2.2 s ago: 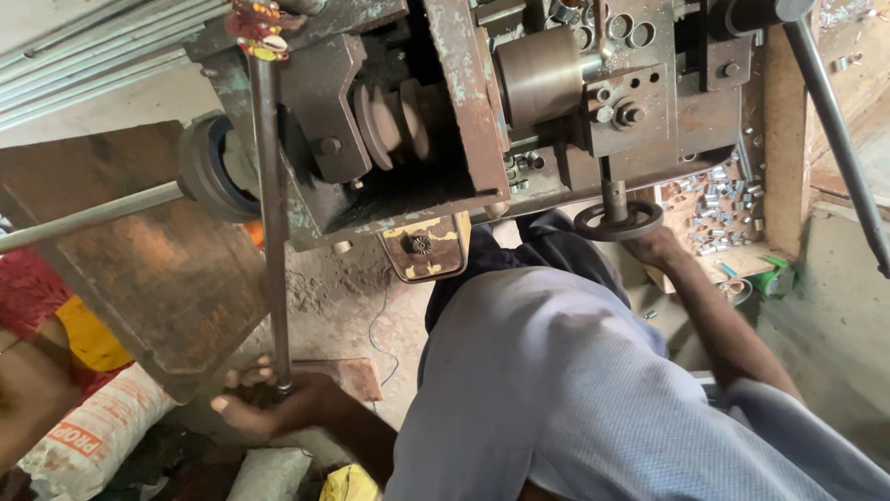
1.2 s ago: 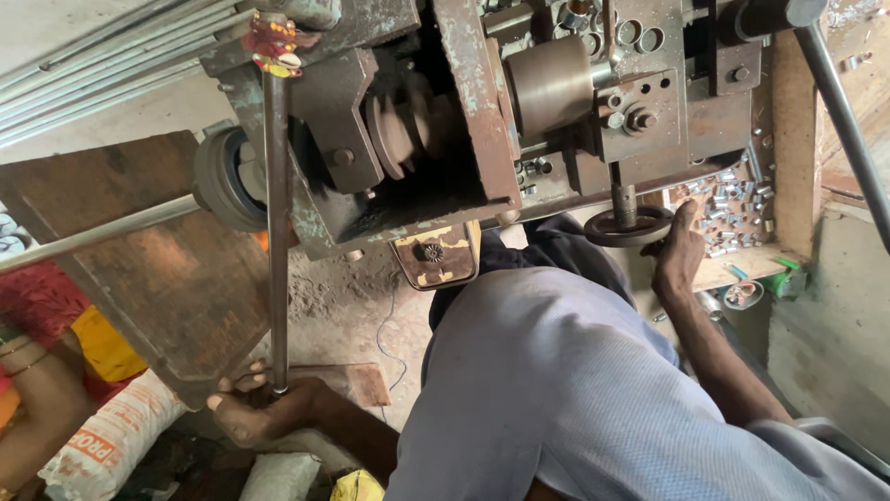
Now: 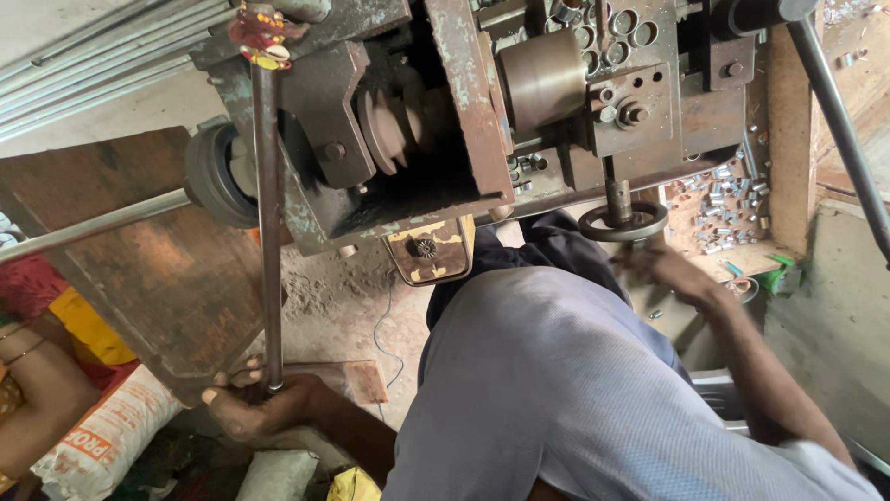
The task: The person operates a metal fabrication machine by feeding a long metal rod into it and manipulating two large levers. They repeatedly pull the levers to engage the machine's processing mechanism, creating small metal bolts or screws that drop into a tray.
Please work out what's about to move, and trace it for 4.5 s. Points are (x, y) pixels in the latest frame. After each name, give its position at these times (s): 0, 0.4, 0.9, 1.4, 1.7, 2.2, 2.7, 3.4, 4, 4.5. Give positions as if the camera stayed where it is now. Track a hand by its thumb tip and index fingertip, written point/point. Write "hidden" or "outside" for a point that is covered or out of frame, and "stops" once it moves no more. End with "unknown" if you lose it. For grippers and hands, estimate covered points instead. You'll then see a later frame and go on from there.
long steel lever with red cloth tie: (270, 224) (279, 217) (280, 222) (273, 225) (275, 226) (276, 226) (270, 221) (286, 216) (270, 227) (274, 223)
left hand: (244, 365)/(209, 395) (268, 369)/(226, 400) (249, 373)/(212, 392) (243, 383)/(210, 397) (234, 382)/(210, 382) (243, 380)/(210, 396) (239, 382)/(212, 396) (265, 366)/(233, 392) (198, 407)/(229, 371) (216, 399)/(240, 367)
right hand: (629, 265)/(615, 252) (610, 226)/(598, 220) (592, 233)/(588, 229) (591, 244)/(588, 232) (689, 207)/(645, 218) (698, 199)/(659, 229) (585, 225)/(583, 232) (600, 227)/(591, 220) (594, 246)/(593, 252) (701, 199)/(655, 214)

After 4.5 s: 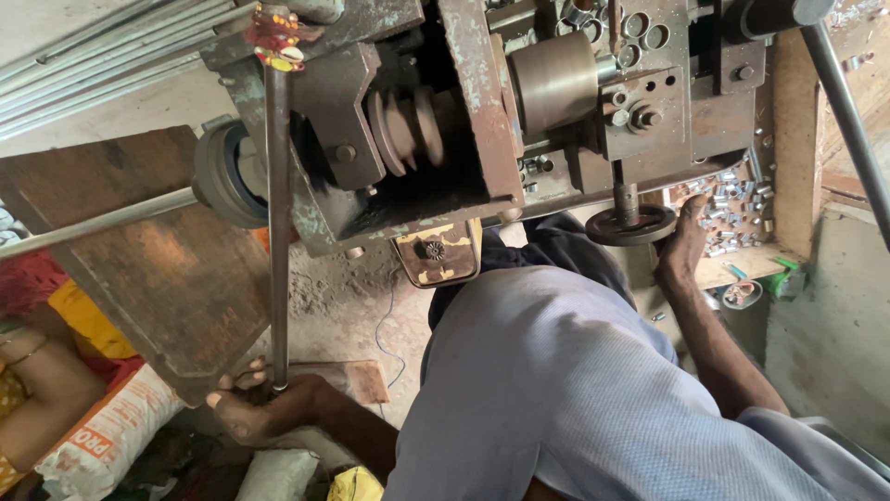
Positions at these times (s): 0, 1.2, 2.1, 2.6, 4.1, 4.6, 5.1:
left hand: (221, 403)/(245, 371) (265, 374)/(226, 404) (237, 374)/(207, 403) (238, 371)/(205, 401) (233, 375)/(196, 397) (241, 385)/(213, 394) (232, 397)/(202, 386)
right hand: (705, 202)/(658, 217) (622, 230)/(605, 221) (688, 207)/(646, 213) (694, 197)/(645, 223) (642, 225)/(636, 212) (697, 203)/(651, 213) (700, 199)/(650, 222)

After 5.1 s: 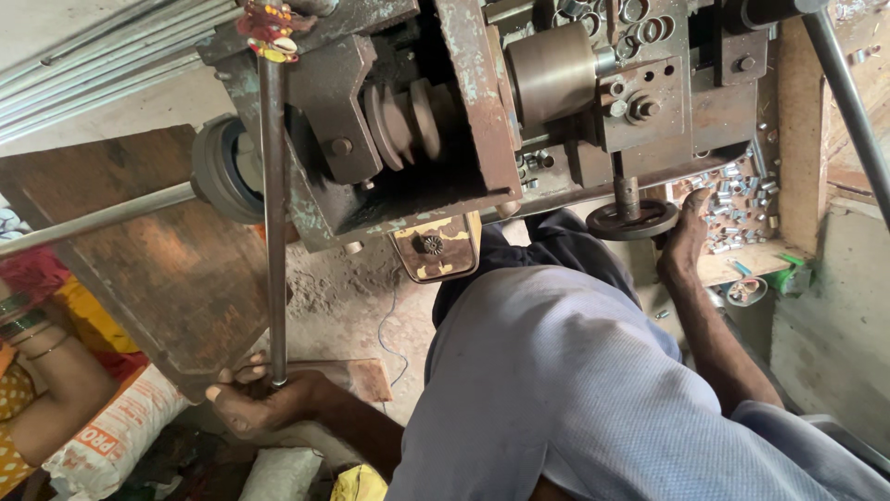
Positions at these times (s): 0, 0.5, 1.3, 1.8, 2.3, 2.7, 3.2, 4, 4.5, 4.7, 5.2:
left hand: (233, 389)/(204, 378) (242, 370)/(207, 388) (241, 367)/(209, 384) (236, 366)/(210, 394) (242, 364)/(204, 389) (242, 366)/(205, 390) (246, 360)/(214, 387) (237, 378)/(214, 394) (242, 371)/(210, 389) (229, 371)/(235, 367) (247, 366)/(218, 394)
right hand: (706, 193)/(656, 216) (616, 217)/(607, 221) (606, 249)/(604, 249) (655, 215)/(627, 234) (708, 187)/(660, 216) (672, 210)/(639, 227) (641, 253)/(625, 263) (654, 226)/(640, 213) (708, 196)/(655, 205) (714, 189)/(662, 216) (704, 193)/(651, 205)

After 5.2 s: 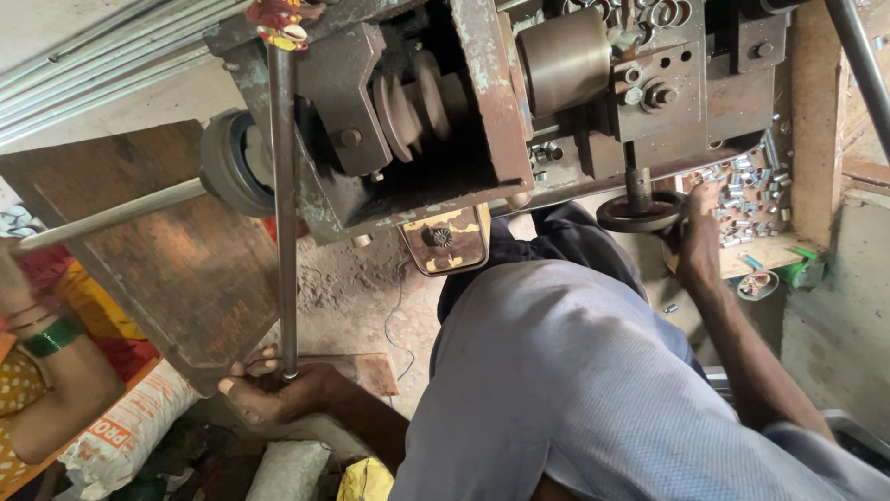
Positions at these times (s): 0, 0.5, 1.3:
right hand: (714, 189)/(660, 201) (659, 245)/(642, 244) (675, 223)/(659, 206)

